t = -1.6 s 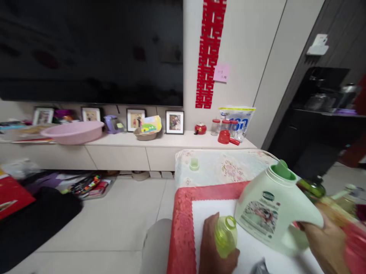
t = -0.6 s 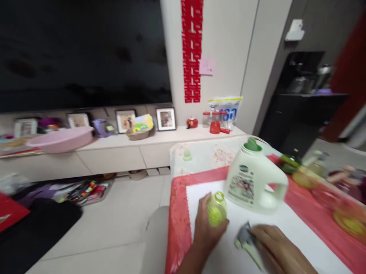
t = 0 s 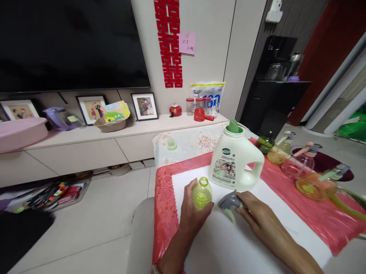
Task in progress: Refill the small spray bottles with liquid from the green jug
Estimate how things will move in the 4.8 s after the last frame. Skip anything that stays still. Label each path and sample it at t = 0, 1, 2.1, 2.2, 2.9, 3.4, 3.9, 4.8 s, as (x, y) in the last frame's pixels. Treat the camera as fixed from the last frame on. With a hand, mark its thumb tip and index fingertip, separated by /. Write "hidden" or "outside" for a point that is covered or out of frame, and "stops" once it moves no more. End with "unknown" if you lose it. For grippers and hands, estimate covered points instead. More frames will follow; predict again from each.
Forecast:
yellow-green ribbed bottle: (201, 194) (203, 194) (203, 194) (204, 194) (204, 196) (205, 197) (206, 197) (208, 199)
grey and green trigger spray head: (230, 204) (224, 145) (207, 174) stops
left hand: (207, 203)/(196, 180) (209, 204)/(197, 180) (211, 205)/(199, 182) (210, 205)/(197, 181) (206, 199)/(198, 180) (204, 187)/(202, 179) stops
right hand: (238, 205)/(231, 197) (226, 155)/(225, 149) (208, 185)/(205, 175) (208, 184)/(204, 175) (206, 186)/(203, 176) (210, 185)/(205, 177) (212, 183)/(203, 177) (209, 187)/(204, 180)

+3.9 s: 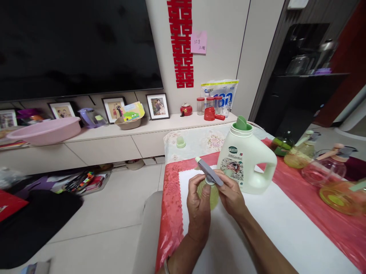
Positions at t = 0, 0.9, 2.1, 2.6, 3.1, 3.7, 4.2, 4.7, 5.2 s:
yellow-green ribbed bottle: (209, 194) (212, 196) (210, 196) (209, 196) (210, 197) (211, 198) (210, 196) (226, 208) (344, 225)
grey and green trigger spray head: (209, 173) (211, 173) (214, 175) (210, 179) (206, 179) (207, 178) (207, 175) (224, 192) outside
left hand: (207, 183)/(205, 177) (206, 183)/(203, 178) (206, 181)/(204, 178) (207, 185)/(201, 178) (209, 183)/(204, 176) (210, 183)/(206, 177) (216, 201)/(200, 180) (225, 217)/(213, 193) (224, 214)/(218, 194)
right hand: (216, 181)/(208, 174) (213, 184)/(209, 177) (214, 181)/(209, 178) (214, 184)/(208, 173) (212, 184)/(206, 177) (211, 184)/(205, 178) (209, 181)/(204, 179) (216, 216)/(217, 195) (328, 219)/(338, 206)

